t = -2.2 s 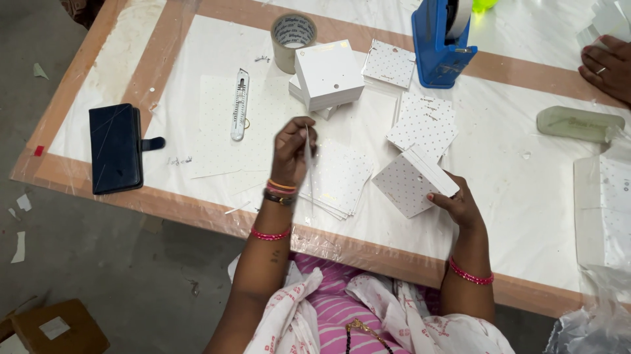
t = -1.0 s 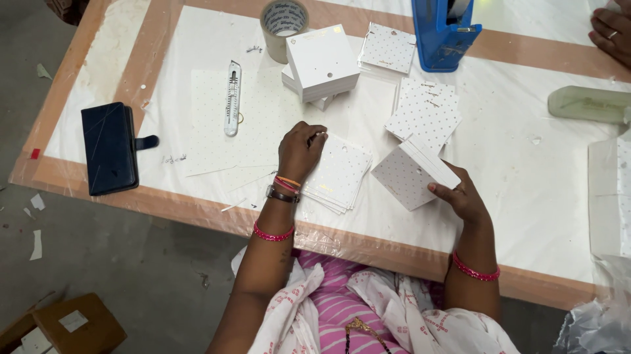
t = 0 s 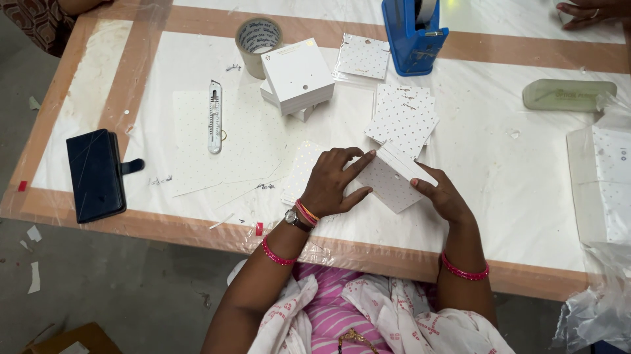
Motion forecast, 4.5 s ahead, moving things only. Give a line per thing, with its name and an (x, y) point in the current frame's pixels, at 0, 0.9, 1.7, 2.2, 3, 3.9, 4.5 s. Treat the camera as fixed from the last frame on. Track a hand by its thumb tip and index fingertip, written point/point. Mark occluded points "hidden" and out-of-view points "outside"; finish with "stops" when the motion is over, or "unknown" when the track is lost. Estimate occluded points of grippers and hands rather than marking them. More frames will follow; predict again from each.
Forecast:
white dotted card: hidden (388, 184) (283, 186) (320, 178) (299, 168) stops
left hand: (371, 189)/(373, 150) (355, 183)/(361, 170) (273, 140)/(290, 145) (308, 148)/(301, 143) (366, 190)/(364, 147) (366, 188)/(369, 146) (366, 186)/(367, 156)

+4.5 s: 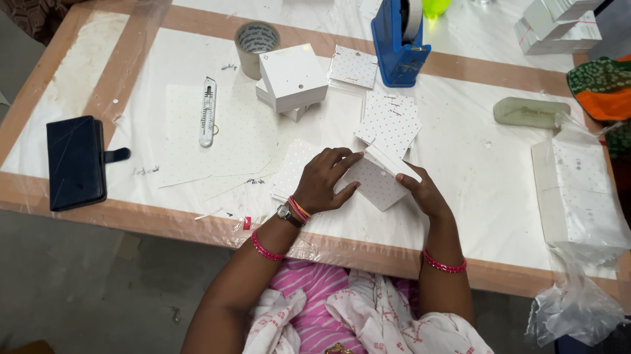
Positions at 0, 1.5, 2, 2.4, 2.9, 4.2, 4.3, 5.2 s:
white dotted card: hidden (290, 183) (306, 181) (282, 172) stops
white dotted card: hidden hidden hidden hidden hidden (370, 189) (370, 190) (304, 173)
left hand: (357, 183)/(359, 153) (285, 136)/(297, 138) (296, 147)/(288, 143) (345, 172)/(337, 139) (361, 192)/(360, 147) (353, 183)/(350, 163) (354, 184)/(354, 157) (293, 134)/(303, 126)

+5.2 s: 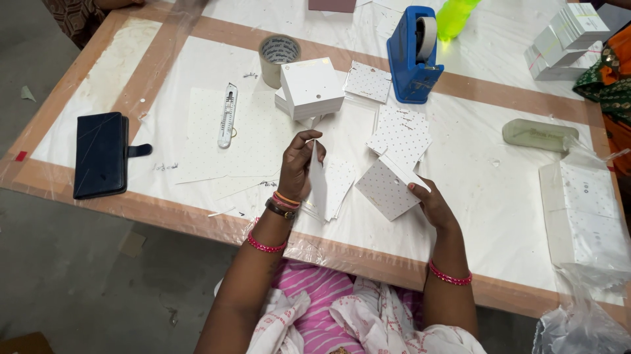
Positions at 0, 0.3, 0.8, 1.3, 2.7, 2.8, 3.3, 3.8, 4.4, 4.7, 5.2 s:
white dotted card: (318, 180) (330, 184) (337, 179) (370, 194) (308, 183) (295, 175) (321, 178) (305, 170) stops
left hand: (310, 142)/(320, 135) (326, 148)/(333, 140) (340, 161)/(343, 142) (376, 185)/(368, 158) (303, 142)/(325, 159) (289, 135)/(309, 147) (305, 150)/(302, 152) (338, 165)/(314, 137) (368, 193)/(359, 142) (377, 198)/(375, 151) (376, 201)/(386, 164)
right hand: (411, 184)/(400, 176) (412, 184)/(401, 176) (413, 184)/(402, 177) (398, 208)/(393, 178) (404, 199)/(404, 180) stops

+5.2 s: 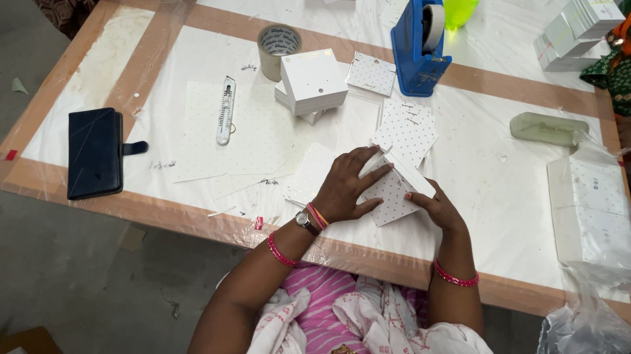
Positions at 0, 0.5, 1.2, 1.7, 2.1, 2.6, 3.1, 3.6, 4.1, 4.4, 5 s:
white dotted card: hidden hidden (366, 204) (339, 186) (339, 173) (344, 147) (351, 132) (355, 134) (343, 151) (343, 150) (342, 159)
left hand: (380, 202)/(390, 164) (379, 202)/(387, 172) (361, 184)/(368, 177) (328, 154)/(325, 160) (321, 152)/(319, 155) (319, 145)/(321, 140) (318, 143)/(320, 139) (322, 153)/(328, 151) (307, 143)/(312, 137) (308, 148)/(313, 141) (317, 149)/(321, 142)

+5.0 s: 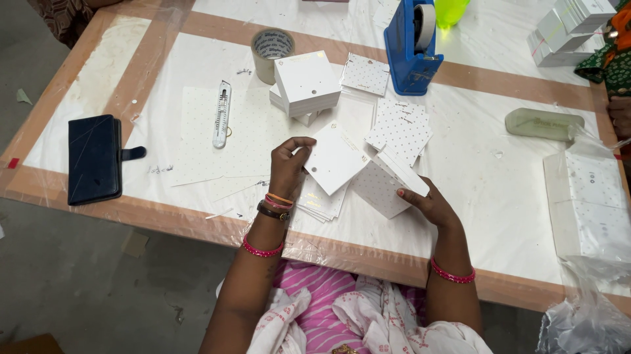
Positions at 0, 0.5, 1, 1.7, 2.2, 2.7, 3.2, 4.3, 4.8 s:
white dotted card: (335, 157) (324, 134) (316, 161) (301, 172) (301, 172) (301, 172) (301, 172) hidden hidden
white dotted card: hidden hidden hidden hidden hidden (384, 190) (353, 201) (305, 172) (305, 172)
left hand: (310, 149)/(314, 142) (303, 144)/(305, 129) (308, 143)/(294, 130) (366, 189)/(363, 145) (372, 196)/(372, 152) (363, 188)/(364, 161) (335, 175)/(335, 177) (331, 159)/(321, 134) (376, 195)/(372, 150)
right hand: (401, 193)/(408, 176) (400, 193)/(411, 177) (400, 193)/(410, 177) (410, 184)/(403, 175) (407, 186)/(402, 177) (417, 182)/(400, 177) (409, 187)/(406, 176) stops

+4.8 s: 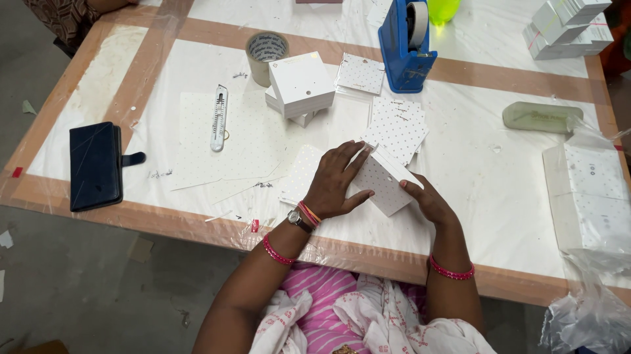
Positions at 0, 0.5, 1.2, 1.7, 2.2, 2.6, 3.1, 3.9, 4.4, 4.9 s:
white dotted card: hidden hidden hidden (373, 195) (330, 193) (305, 186) (317, 175) (301, 170) stops
left hand: (372, 193)/(367, 147) (373, 194)/(369, 150) (366, 189)/(366, 154) (356, 185)/(355, 170) (323, 166)/(324, 167) (294, 149)/(311, 147) (299, 138)/(295, 145) (359, 182)/(356, 150) (372, 199)/(375, 158) (371, 198)/(373, 159)

